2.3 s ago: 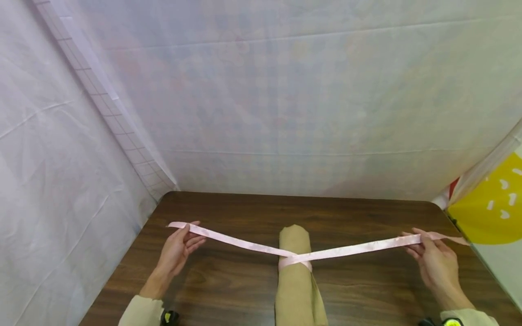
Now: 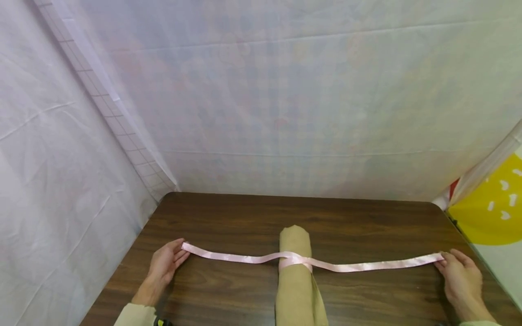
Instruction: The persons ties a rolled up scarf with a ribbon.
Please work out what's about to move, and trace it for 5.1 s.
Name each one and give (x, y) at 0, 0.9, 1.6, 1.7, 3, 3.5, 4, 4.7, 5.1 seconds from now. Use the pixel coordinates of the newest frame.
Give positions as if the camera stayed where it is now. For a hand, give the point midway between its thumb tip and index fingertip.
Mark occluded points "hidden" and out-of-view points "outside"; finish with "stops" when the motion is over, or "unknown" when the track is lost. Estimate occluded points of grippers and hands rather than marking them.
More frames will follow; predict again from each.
left hand: (191, 238) (218, 226) (272, 234) (278, 236) (284, 255) (280, 248) (278, 250) (277, 253) (274, 252)
right hand: (446, 245) (403, 235) (335, 244) (330, 246) (323, 262) (325, 259) (326, 260) stops

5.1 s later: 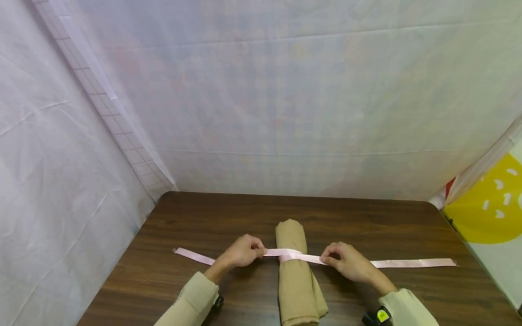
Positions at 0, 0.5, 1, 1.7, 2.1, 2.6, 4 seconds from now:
left hand: (272, 251) (271, 249) (271, 246) (272, 241) (274, 234) (273, 231) (278, 227)
right hand: (327, 257) (327, 257) (328, 255) (328, 248) (327, 243) (333, 237) (320, 228)

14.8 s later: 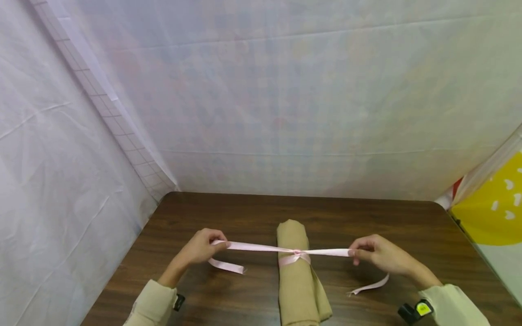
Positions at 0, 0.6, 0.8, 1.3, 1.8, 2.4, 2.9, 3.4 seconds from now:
left hand: (237, 244) (233, 244) (232, 244) (230, 245) (228, 246) (222, 246) (209, 243) (195, 242)
right hand: (356, 253) (357, 254) (358, 255) (360, 258) (361, 262) (366, 259) (385, 253) (402, 253)

